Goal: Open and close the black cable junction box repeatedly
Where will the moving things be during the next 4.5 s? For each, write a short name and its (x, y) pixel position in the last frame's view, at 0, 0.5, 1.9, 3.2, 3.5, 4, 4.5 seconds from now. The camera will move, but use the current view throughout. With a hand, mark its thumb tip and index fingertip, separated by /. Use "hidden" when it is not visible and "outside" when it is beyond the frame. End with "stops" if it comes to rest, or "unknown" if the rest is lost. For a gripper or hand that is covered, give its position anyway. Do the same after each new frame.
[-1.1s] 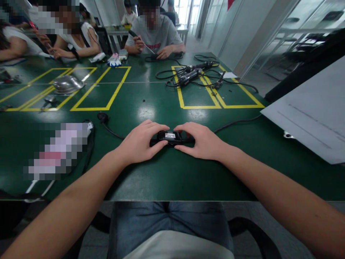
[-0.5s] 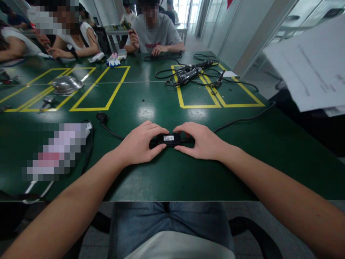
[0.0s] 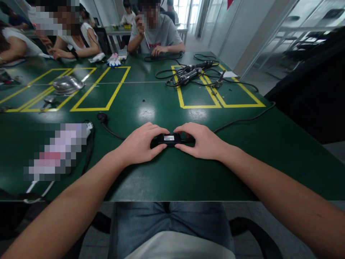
black junction box lid with white label: (169, 138) (170, 139) (161, 126) (161, 126) (161, 126) (161, 126) (169, 138)
left hand: (164, 145)/(169, 136) (165, 146)/(168, 137) (155, 130)/(155, 128) (155, 141)/(154, 145) (155, 141)/(154, 144) (156, 131)/(159, 117) (164, 143)/(171, 134)
right hand: (176, 145)/(173, 137) (175, 146)/(172, 137) (179, 142)/(183, 140) (184, 141)/(186, 143) (185, 141)/(183, 143) (181, 142)/(181, 144) (189, 146)/(179, 132)

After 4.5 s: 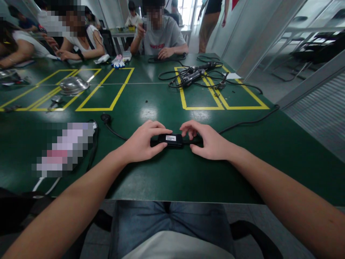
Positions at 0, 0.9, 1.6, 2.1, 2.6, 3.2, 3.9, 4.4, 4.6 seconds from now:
black junction box lid with white label: (171, 139) (172, 140) (163, 126) (164, 127) (164, 127) (164, 127) (164, 128) (172, 139) (173, 141)
left hand: (167, 144)/(173, 135) (168, 147)/(174, 137) (159, 131)/(157, 127) (161, 142)/(158, 142) (160, 141)/(161, 140) (157, 143)/(158, 145) (158, 131)/(162, 124) (168, 144)/(173, 134) (167, 147)/(173, 138)
right hand: (190, 147)/(181, 133) (179, 148)/(180, 141) (179, 146)/(183, 139) (182, 143)/(182, 144) (184, 141)/(183, 142) (187, 143)/(185, 144) (185, 144)/(186, 145) (193, 147)/(187, 132) (188, 148)/(180, 135)

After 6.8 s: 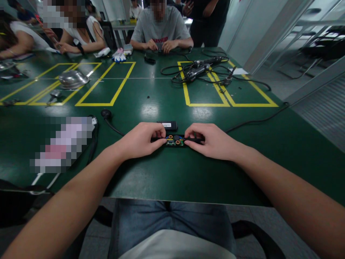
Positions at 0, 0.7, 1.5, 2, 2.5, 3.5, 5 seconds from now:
left hand: (165, 141)/(163, 142) (160, 139)/(161, 140) (159, 140)/(160, 140) (159, 140)/(160, 140) (159, 141)/(160, 141) (158, 141)/(159, 142) (162, 139)/(161, 142)

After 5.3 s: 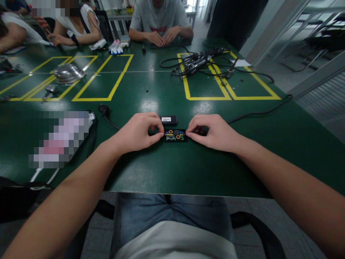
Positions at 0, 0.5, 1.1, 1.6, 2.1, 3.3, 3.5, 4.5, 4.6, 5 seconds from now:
black junction box lid with white label: (167, 120) (167, 120) (166, 120) (166, 120) (166, 120) (169, 119) (171, 121) (173, 122) stops
left hand: (161, 134)/(162, 136) (161, 134)/(160, 137) (158, 124)/(161, 116) (158, 126)/(162, 116) (157, 126)/(161, 115) (161, 124)/(165, 116) (163, 126)/(166, 116) (166, 127)/(168, 117) stops
right hand: (186, 135)/(187, 138) (186, 134)/(188, 138) (186, 134)/(186, 134) (187, 134)/(185, 132) (186, 134)/(184, 130) (187, 130)/(185, 129) (187, 130)/(184, 128) (186, 132)/(181, 120) (186, 131)/(181, 119) (197, 130)/(183, 121)

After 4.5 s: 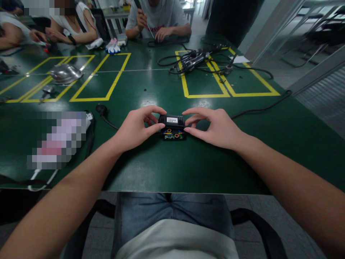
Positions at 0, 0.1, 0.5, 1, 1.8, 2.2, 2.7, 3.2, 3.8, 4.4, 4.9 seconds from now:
black junction box lid with white label: (172, 121) (173, 121) (172, 121) (173, 123) (174, 131) stops
left hand: (165, 125)/(166, 116) (165, 126)/(166, 116) (165, 126)/(167, 119) (165, 127)/(166, 120) (165, 138)/(169, 129) (165, 139)/(169, 129) (166, 139)/(168, 130) (167, 141)/(169, 129) (164, 142)/(164, 131) (166, 141)/(165, 132) (166, 139)/(165, 131)
right hand: (184, 130)/(179, 118) (185, 129)/(180, 118) (195, 128)/(182, 120) (195, 129)/(181, 123) (182, 136)/(179, 130) (181, 137)/(180, 130) (181, 138)/(181, 131) stops

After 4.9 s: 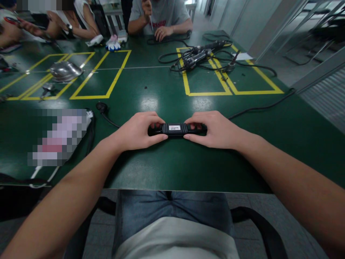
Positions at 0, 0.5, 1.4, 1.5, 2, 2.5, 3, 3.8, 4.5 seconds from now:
black junction box lid with white label: (175, 128) (175, 127) (174, 123) (174, 122) stops
left hand: (167, 137)/(166, 130) (167, 137)/(165, 129) (166, 131)/(166, 123) (166, 130)/(166, 122) (166, 130)/(166, 123) (166, 128)/(167, 120) (165, 126)/(167, 116) (162, 123)/(166, 112) (163, 131)/(160, 130)
right hand: (183, 138)/(182, 131) (183, 137)/(182, 130) (183, 131)/(181, 123) (184, 130)/(180, 122) (184, 127)/(180, 123) (183, 126)/(179, 123) (182, 125)/(178, 121) (183, 123)/(179, 118) (186, 133)/(190, 130)

